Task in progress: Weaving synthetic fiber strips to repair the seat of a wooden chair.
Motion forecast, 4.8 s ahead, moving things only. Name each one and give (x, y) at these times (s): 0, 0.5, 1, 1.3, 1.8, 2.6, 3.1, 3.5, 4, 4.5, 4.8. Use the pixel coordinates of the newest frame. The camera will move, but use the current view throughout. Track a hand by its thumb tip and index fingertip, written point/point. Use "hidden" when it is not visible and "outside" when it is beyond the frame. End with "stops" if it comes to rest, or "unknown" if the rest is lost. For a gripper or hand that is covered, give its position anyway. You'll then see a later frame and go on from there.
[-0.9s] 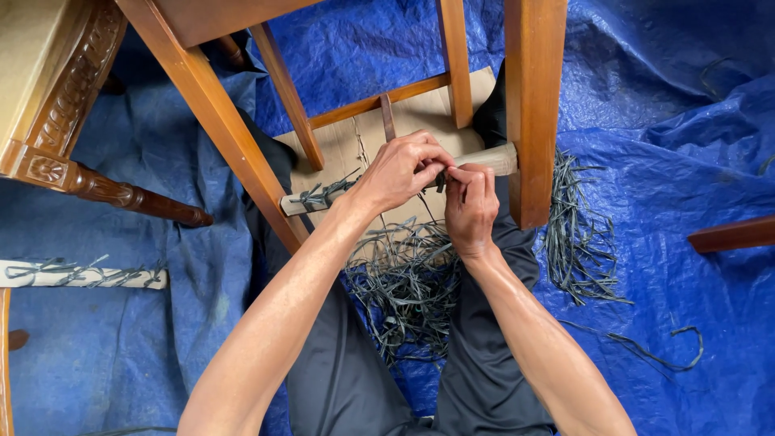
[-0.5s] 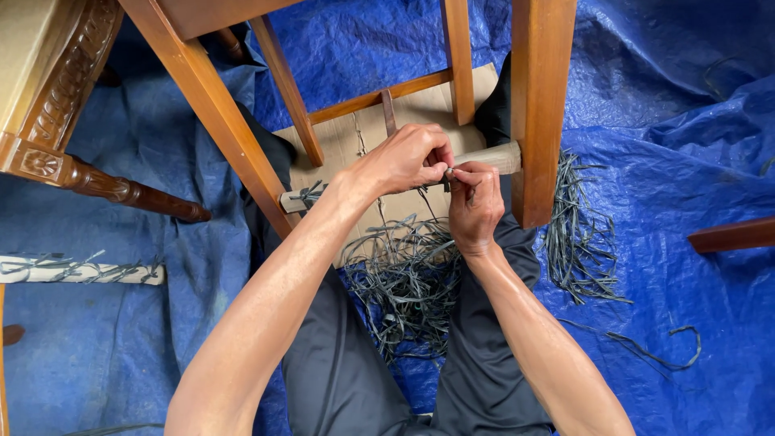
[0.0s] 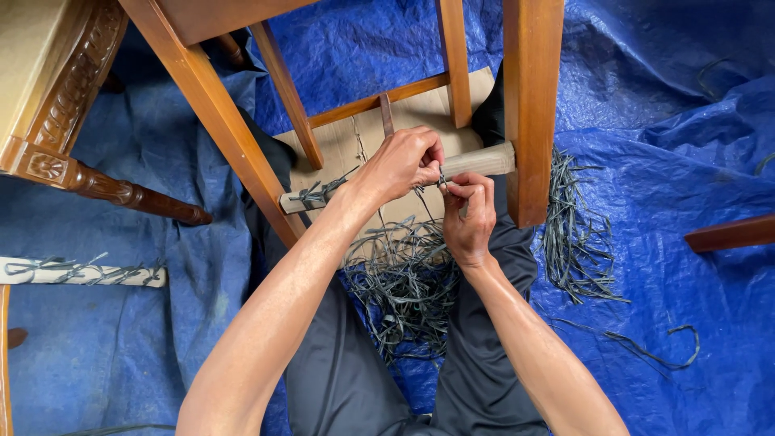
dark green fiber strip: hidden hidden hidden hidden (409, 288) (448, 137) (461, 170) (463, 159) (456, 165) stops
left hand: (434, 169)/(432, 162) (426, 169)/(429, 156) (362, 306)/(363, 296) (382, 317)/(382, 307) (390, 312)/(390, 305) (456, 141)/(447, 147) (460, 150)/(453, 145) (453, 177)/(458, 168) (460, 147)/(447, 146) (458, 143)/(442, 145) (445, 126)/(440, 127)
right hand: (446, 186)/(455, 187) (457, 221)/(465, 217) (439, 259)/(438, 252) (431, 259)/(430, 251) (434, 263)/(430, 251) (456, 164)/(454, 154) (467, 191)/(456, 199) (465, 122)/(460, 138) (509, 167)/(493, 164) (451, 177)/(444, 176) (451, 185)/(442, 199)

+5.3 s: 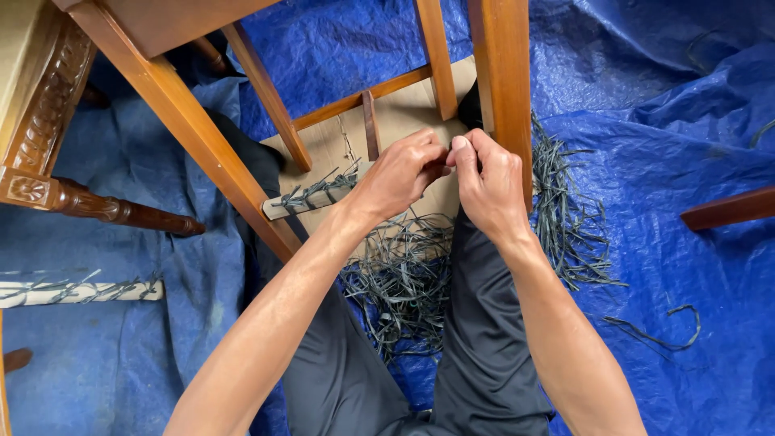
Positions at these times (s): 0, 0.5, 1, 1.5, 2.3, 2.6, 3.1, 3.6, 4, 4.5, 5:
dark green fiber strip: (447, 157) (438, 156) (444, 159) (445, 169) (435, 166) (440, 162) (441, 166) (431, 167) (431, 163) (432, 154) (431, 162)
left hand: (441, 168)/(442, 163) (436, 142)/(434, 135) (449, 141)/(443, 140) (443, 144)/(430, 158) (420, 125)/(416, 128) (441, 169)/(441, 156) (428, 173)/(434, 163) (416, 193)/(422, 185) (418, 195)/(421, 187) (433, 157)/(422, 149) (415, 155)/(421, 154)
right hand: (462, 139)/(457, 157) (443, 156)/(439, 157) (438, 162)/(438, 164) (441, 168)/(449, 160) (448, 197)/(454, 199) (452, 159)/(458, 166) (444, 164)/(438, 152) (435, 155)/(437, 152) (438, 148)/(440, 150) (436, 162)/(433, 157) (434, 159)/(439, 162)

